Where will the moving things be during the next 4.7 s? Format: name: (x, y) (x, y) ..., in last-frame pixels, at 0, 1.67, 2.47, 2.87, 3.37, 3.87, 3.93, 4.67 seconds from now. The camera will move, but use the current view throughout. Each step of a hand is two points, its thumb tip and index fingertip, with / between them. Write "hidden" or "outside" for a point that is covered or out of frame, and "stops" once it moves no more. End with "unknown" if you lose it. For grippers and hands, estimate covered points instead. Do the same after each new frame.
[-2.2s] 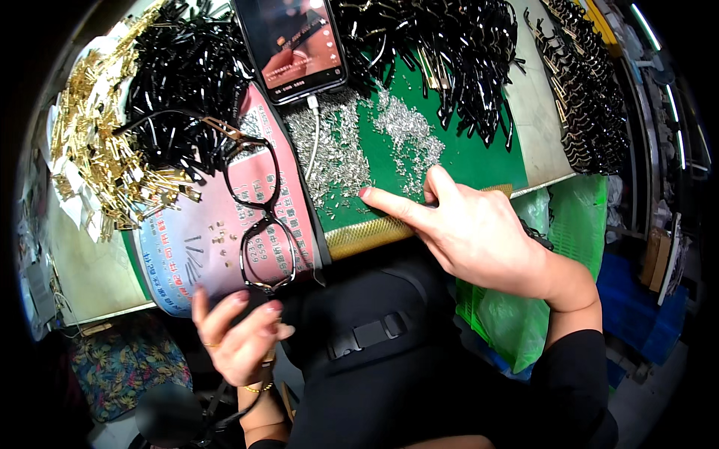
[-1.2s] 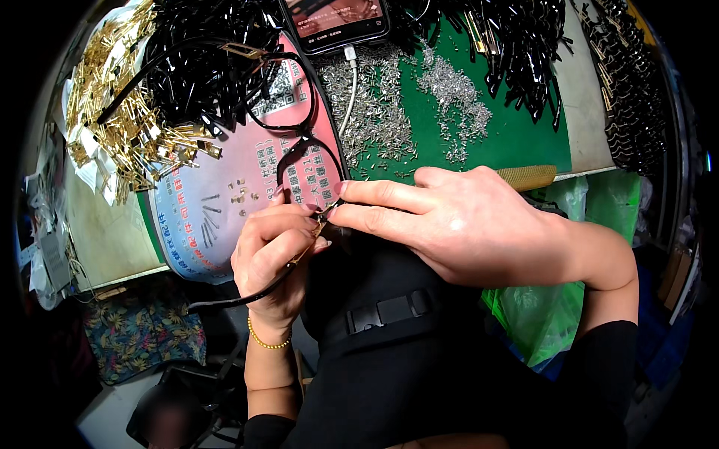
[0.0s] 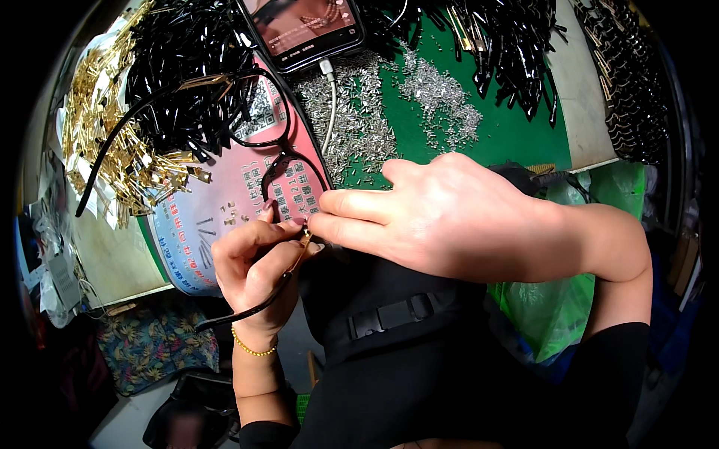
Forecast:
black electric screwdriver: (511, 180) (579, 110) (520, 210) (511, 213) (534, 213) (517, 225) (513, 222) hidden
black eyeglass frame: (283, 150) (119, 275) stops
black temple tip: hidden hidden (512, 202) (504, 207) (527, 201) (512, 216) (508, 203) (348, 130)
gold metal temple piece: hidden hidden (429, 236) (424, 240) (435, 236) (431, 240) (425, 238) (351, 208)
left hand: (312, 242)/(295, 240) (172, 198)/(161, 193) (418, 249)/(428, 232) (420, 248)/(426, 237) (426, 248)/(431, 241) (424, 247)/(431, 239) (409, 245)/(417, 234) (355, 213)/(360, 188)
right hand: (391, 233)/(357, 210) (538, 66)/(538, 64) (459, 225)/(466, 205) (455, 228)/(460, 213) (479, 218)/(487, 204) (460, 240)/(464, 222) (469, 230)/(473, 205) (493, 190)/(458, 159)

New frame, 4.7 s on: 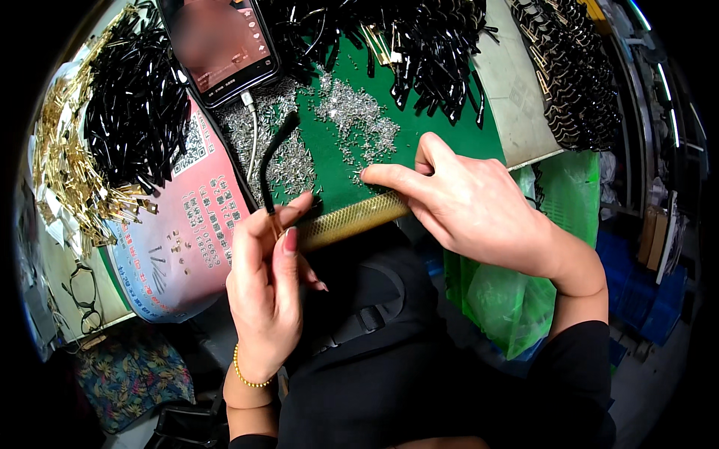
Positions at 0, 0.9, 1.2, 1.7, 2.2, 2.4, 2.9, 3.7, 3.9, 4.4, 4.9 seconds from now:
black electric screwdriver: hidden (389, 276) (410, 284) (150, 158) (403, 209) (456, 182) (422, 200) (428, 201) (430, 203) (402, 214) (376, 225)
black temple tip: (270, 155) (281, 145) (315, 161) (153, 263) (130, 251) (161, 276) (317, 356) (324, 352) (332, 347) (238, 285) (218, 311)
black temple tip: hidden hidden hidden hidden (306, 181) (400, 179) (384, 185) (397, 181) (401, 191) (255, 154) (226, 185)
gold metal temple piece: (277, 228) (269, 213) (288, 220) hidden hidden hidden hidden hidden hidden hidden hidden
gold metal temple piece: hidden hidden hidden hidden hidden (113, 245) (337, 254) (343, 245) (346, 244) (280, 215) (263, 230)
left hand: (281, 233)/(285, 209) (278, 226)/(281, 204) (284, 231)/(276, 206) (143, 224)/(132, 214) (131, 230)/(113, 225) (111, 257)/(105, 245) (326, 265)/(328, 253) (336, 260)/(335, 247) (338, 258)/(338, 246) (283, 223)/(291, 207) (269, 233)/(275, 215)
right hand: (420, 197)/(379, 171) (323, 239)/(290, 198) (333, 256)/(312, 200) (198, 160)/(185, 144) (359, 240)/(337, 207) (399, 210)/(399, 184) (359, 212)/(367, 190) (370, 194)/(383, 181) (365, 220)/(389, 201) (414, 202)/(382, 177) (415, 200)/(372, 173)

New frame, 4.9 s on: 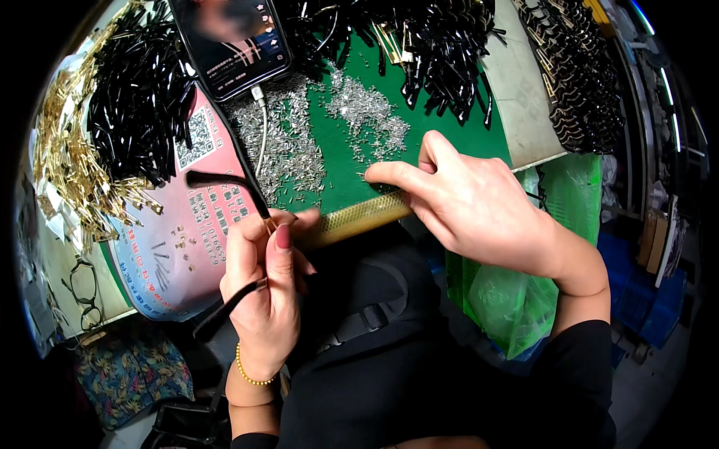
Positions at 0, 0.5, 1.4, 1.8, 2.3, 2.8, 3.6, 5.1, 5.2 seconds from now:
black electric screwdriver: (386, 222) (361, 232) hidden hidden (457, 227) (344, 279) hidden hidden hidden
black eyeglass frame: hidden hidden hidden hidden hidden (230, 235) (244, 229) (273, 290) (276, 291)
black temple tip: (225, 309) (227, 258) (140, 288) (153, 295) (150, 338) (200, 321) (165, 319) (190, 212) (217, 222)
black temple tip: (234, 181) (269, 147) (114, 213) (120, 214) (99, 270) (148, 197) (114, 210) (178, 196) (193, 202)
gold metal temple piece: (271, 227) (278, 210) hidden hidden (144, 258) (182, 225) (179, 216) (231, 206) (242, 204)
left hand: (278, 230)/(283, 212) (283, 222)/(291, 198) (168, 234)/(178, 210) (178, 232)/(182, 209) (161, 255)/(154, 222) (197, 234)/(197, 207) (186, 212)/(202, 193) (235, 216)/(236, 200) (242, 222)/(242, 204)
right hand: (422, 199)/(381, 171) (337, 236)/(314, 206) (455, 53)/(458, 46) (476, 11)/(482, 16) (392, 134)/(399, 154) (324, 293)/(317, 251) (403, 207)/(337, 174) (356, 234)/(287, 222) (356, 235)/(290, 220)

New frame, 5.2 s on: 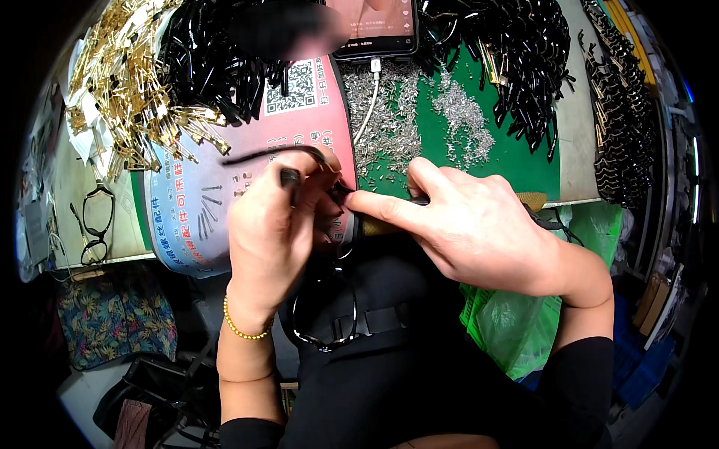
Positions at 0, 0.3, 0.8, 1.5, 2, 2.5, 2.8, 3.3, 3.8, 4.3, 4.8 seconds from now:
black eyeglass frame: (335, 264) (336, 266) (342, 263) (337, 265) (319, 170) (319, 170) (319, 170) (308, 144) (302, 135) (313, 138) (314, 133)
black temple tip: (290, 178) (321, 205) (290, 152) (299, 156) (216, 171) (137, 194) (175, 258) (264, 353) (242, 318) (231, 312) (236, 304)
black temple tip: (270, 150) (357, 203) (277, 111) (290, 109) (254, 69) (218, 32) (218, 32) (179, 30) (167, 62) (178, 42) (147, 89)
gold metal temple piece: hidden hidden hidden hidden hidden (218, 206) (250, 236) (307, 284) (290, 272) (301, 246) (305, 246)
gold metal temple piece: (327, 166) (326, 163) (324, 157) (328, 156) (288, 63) (288, 63) (288, 63) (269, 45) (256, 46) (275, 43) (265, 45)
left hand: (318, 186)/(324, 167) (316, 187)/(326, 165) (316, 173)/(321, 155) (323, 171)/(323, 166) (224, 84)/(232, 54) (190, 202)/(195, 179) (249, 232)/(247, 220) (315, 249)/(312, 253) (320, 245)/(304, 241) (322, 245)/(305, 236) (312, 239)/(308, 230)
right hand: (430, 226)/(372, 195) (425, 223)/(370, 194) (416, 208)/(355, 175) (384, 203)/(366, 158) (461, 216)/(427, 177) (463, 220)/(423, 183) (466, 219)/(428, 182) (467, 215)/(430, 173) (461, 214)/(413, 168) (411, 241)/(346, 215) (411, 238)/(346, 212)

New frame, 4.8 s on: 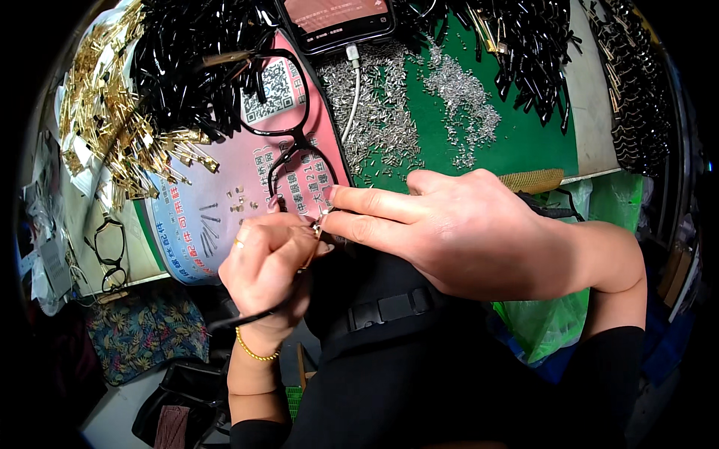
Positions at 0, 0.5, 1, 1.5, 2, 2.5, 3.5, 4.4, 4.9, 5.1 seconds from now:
black electric screwdriver: hidden hidden (535, 195) (438, 197) (432, 206) (526, 182) (512, 237) (473, 278) hidden hidden
black eyeglass frame: (298, 138) (298, 137) (301, 136) (95, 260) hidden hidden (104, 263) stops
black temple tip: (247, 319) (273, 342) (265, 309) hidden hidden hidden hidden hidden hidden hidden
black temple tip: (118, 135) (123, 104) (153, 97) hidden hidden hidden hidden hidden hidden hidden
black temple tip: hidden hidden hidden hidden hidden hidden hidden (449, 276) (427, 129) (447, 94)
gold metal temple piece: (225, 58) (232, 52) (240, 53) hidden hidden hidden hidden hidden hidden hidden
gold metal temple piece: hidden hidden hidden hidden hidden (138, 154) (402, 238) (424, 277) (404, 204) (427, 159)
left hand: (316, 243)/(308, 238) (321, 247)/(309, 242) (315, 228)/(309, 222) (119, 227)/(106, 229) (123, 196)/(114, 192) (128, 154)/(133, 162) (404, 254)/(420, 221) (407, 286)/(437, 256) (406, 209)/(398, 159) (430, 178)/(420, 130)
right hand: (418, 233)/(344, 215) (412, 232)/(346, 218) (389, 227)/(364, 193) (417, 209)/(406, 198) (406, 225)/(394, 212) (502, 183)/(495, 167) (461, 254)/(475, 232) (465, 288)/(480, 265) (509, 188)/(483, 154) (506, 185)/(481, 150)

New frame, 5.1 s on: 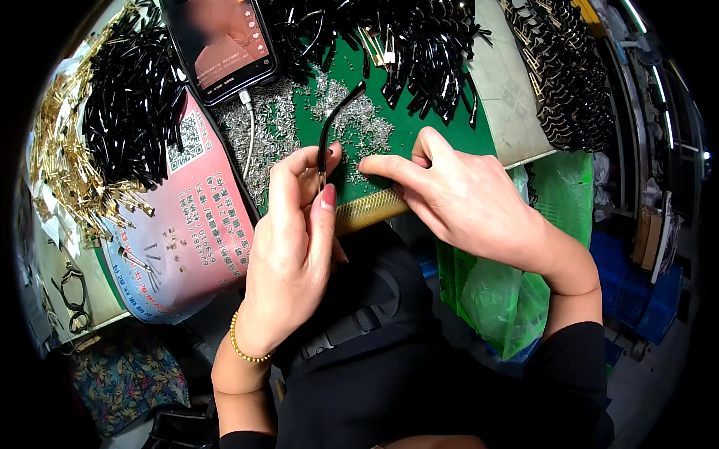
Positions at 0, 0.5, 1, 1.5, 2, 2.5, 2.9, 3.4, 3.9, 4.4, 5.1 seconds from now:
black electric screwdriver: hidden hidden (422, 272) (204, 172) (192, 163) (179, 154) (420, 190) (399, 217) hidden hidden (382, 230)
black temple tip: (331, 118) (294, 150) (320, 152) (134, 263) (138, 268) (126, 299) (322, 320) (346, 332) (232, 254) (241, 247) (294, 263)
black temple tip: hidden hidden hidden hidden hidden hidden (386, 167) (374, 208) (272, 150) (278, 156) (297, 162)
gold metal temple piece: (321, 182) (289, 216) (303, 208) hidden hidden hidden hidden hidden hidden hidden hidden
gold metal temple piece: hidden hidden hidden hidden hidden (124, 229) (328, 250) (338, 253) (289, 219) (299, 221) (296, 211)
left hand: (325, 198)/(313, 156) (298, 227)/(301, 202) (311, 226)/(307, 204) (130, 268)/(125, 250) (135, 270)/(131, 255) (133, 245)/(143, 230) (326, 266)/(324, 252) (339, 265)/(337, 253) (293, 233)/(291, 200) (305, 233)/(305, 205) (301, 228)/(298, 197)
right hand: (414, 192)/(379, 163) (405, 195)/(364, 166) (360, 238)/(335, 203) (238, 184)/(235, 161) (200, 149)/(185, 129) (186, 188)/(195, 169) (352, 214)/(356, 198) (345, 247)/(348, 229) (415, 193)/(379, 164) (411, 190)/(368, 162) (350, 235)/(324, 203)

